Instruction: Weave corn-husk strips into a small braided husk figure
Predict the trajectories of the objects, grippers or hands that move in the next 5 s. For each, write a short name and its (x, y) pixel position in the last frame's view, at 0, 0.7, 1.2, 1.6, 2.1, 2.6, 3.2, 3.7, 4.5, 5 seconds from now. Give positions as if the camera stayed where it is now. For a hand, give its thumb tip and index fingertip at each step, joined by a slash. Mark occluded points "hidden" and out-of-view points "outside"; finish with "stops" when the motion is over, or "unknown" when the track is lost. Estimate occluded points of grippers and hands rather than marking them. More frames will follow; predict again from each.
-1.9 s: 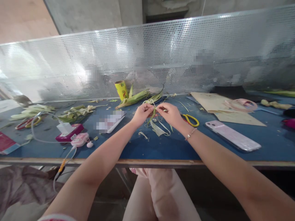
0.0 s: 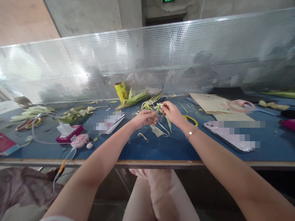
red and yellow handled scissors: (184, 118) (181, 120) (178, 110) (161, 116) (157, 118) (164, 113) (180, 118) stops
braided husk figure: (153, 109) (148, 105) stops
small green husk scrap: hidden hidden hidden hidden hidden hidden hidden hidden (123, 86) (116, 112)
left hand: (158, 114)/(157, 116) (152, 110)/(145, 106) (142, 103)/(138, 105) (137, 103)/(133, 105) (146, 105)/(142, 107) (144, 103)/(138, 105) (147, 108)/(141, 107) (151, 112)/(145, 109) (126, 94)/(123, 86) (117, 103)/(115, 103)
right hand: (161, 107)/(161, 108) (180, 120)/(183, 118) (175, 112)/(178, 111) (155, 116)/(158, 112) (151, 116)/(154, 115) (156, 109)/(158, 112) (178, 117)/(180, 117) (157, 118)/(156, 116) (154, 121)/(153, 122) (154, 120)/(157, 122)

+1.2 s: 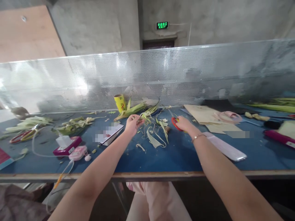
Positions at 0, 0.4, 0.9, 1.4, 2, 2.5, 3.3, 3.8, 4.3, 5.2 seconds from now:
red and yellow handled scissors: (175, 121) (159, 127) (155, 129) (161, 124) (177, 129) (178, 127) stops
bundle of green corn husks: (131, 110) (131, 110) (131, 110) (131, 110) (131, 110) (131, 110) (131, 110) (131, 110) (134, 109) (137, 107)
small green husk scrap: hidden hidden hidden hidden hidden hidden (124, 99) (117, 122) stops
left hand: (141, 114)/(137, 116) (136, 114)/(132, 116) (145, 116)/(141, 118) (143, 115)/(138, 116) (146, 119)/(140, 118) (150, 123)/(144, 120) (127, 106)/(124, 99) (117, 113)/(115, 114) unknown
right hand: (173, 123)/(175, 122) (153, 126)/(156, 123) (149, 127)/(153, 126) (154, 121)/(156, 122) (175, 127)/(177, 127) (155, 128)/(155, 126) (152, 131)/(151, 133) (153, 131)/(155, 132) (150, 128)/(152, 132) (150, 129)/(152, 132)

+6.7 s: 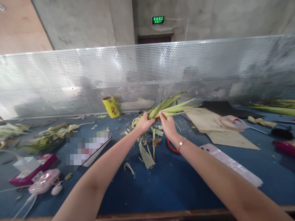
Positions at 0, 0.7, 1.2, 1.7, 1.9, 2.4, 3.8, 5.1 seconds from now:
bundle of green corn husks: (160, 109) (150, 104) (142, 102) (138, 103) (137, 102) (136, 101) (151, 103) (146, 100)
left hand: (154, 120)/(151, 116) (148, 108)/(147, 113) (139, 104)/(141, 108) (136, 105)/(139, 108) (135, 105)/(139, 107) (134, 105)/(138, 107) (145, 107)/(141, 110) (133, 102)/(137, 106)
right hand: (160, 112)/(157, 115) (154, 117)/(150, 119) (149, 121)/(145, 122) (147, 124)/(143, 124) (147, 125)/(143, 126) (146, 129)/(141, 128) (157, 116)/(158, 108) (150, 122)/(153, 114)

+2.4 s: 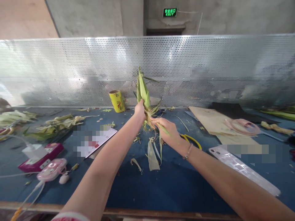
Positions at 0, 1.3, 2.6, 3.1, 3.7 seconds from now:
bundle of green corn husks: (144, 96) (161, 99) (155, 95) (156, 94) (170, 109)
long pale green husk leaf: hidden hidden (163, 115) (161, 117) (182, 133)
left hand: (142, 99)/(146, 102) (153, 103)/(149, 105) (142, 97)/(145, 101) (143, 98)/(146, 101) (157, 106)/(154, 113)
right hand: (155, 125)/(150, 124) (166, 113)/(168, 104) (160, 119)/(163, 111) (159, 120)/(159, 115) (163, 115)/(156, 114)

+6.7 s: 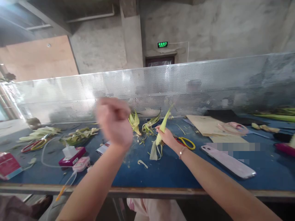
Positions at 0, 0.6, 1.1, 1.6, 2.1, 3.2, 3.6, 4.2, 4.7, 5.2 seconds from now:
long pale green husk leaf: (163, 126) (156, 143) (150, 133) (145, 129) (146, 132) (136, 133) (142, 134) (152, 142) (147, 142) (152, 133)
narrow husk strip: hidden hidden hidden hidden hidden (155, 133) (157, 132) hidden hidden (162, 135)
right hand: (158, 130)/(156, 129) (156, 136)/(149, 128) (150, 136)/(153, 134) (150, 143)/(153, 143) (154, 133)/(155, 139) (165, 137)/(167, 140) (165, 131)/(166, 131) (157, 130)/(159, 131) (158, 127)/(159, 131) (163, 130)/(164, 135)

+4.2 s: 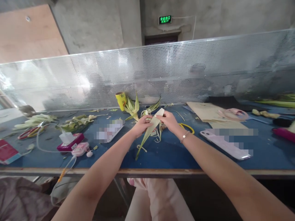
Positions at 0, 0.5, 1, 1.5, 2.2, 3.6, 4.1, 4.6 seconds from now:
red and yellow handled scissors: (183, 127) (183, 127) (183, 127) (178, 128) (179, 121) (158, 125) stops
long pale green husk leaf: (150, 128) (145, 128) (151, 119) (146, 117) (145, 115) (145, 113) stops
left hand: (155, 124)/(153, 119) (153, 122)/(149, 121) (148, 121)/(148, 124) (146, 118)/(143, 119) (141, 116)/(140, 119) (141, 114)/(140, 116) stops
right hand: (156, 116)/(157, 117) (157, 113)/(157, 117) (161, 117)/(162, 122) (177, 130)/(179, 126) (175, 122)/(179, 118) (150, 126)/(152, 123) (150, 123)/(153, 123) (150, 123)/(153, 123)

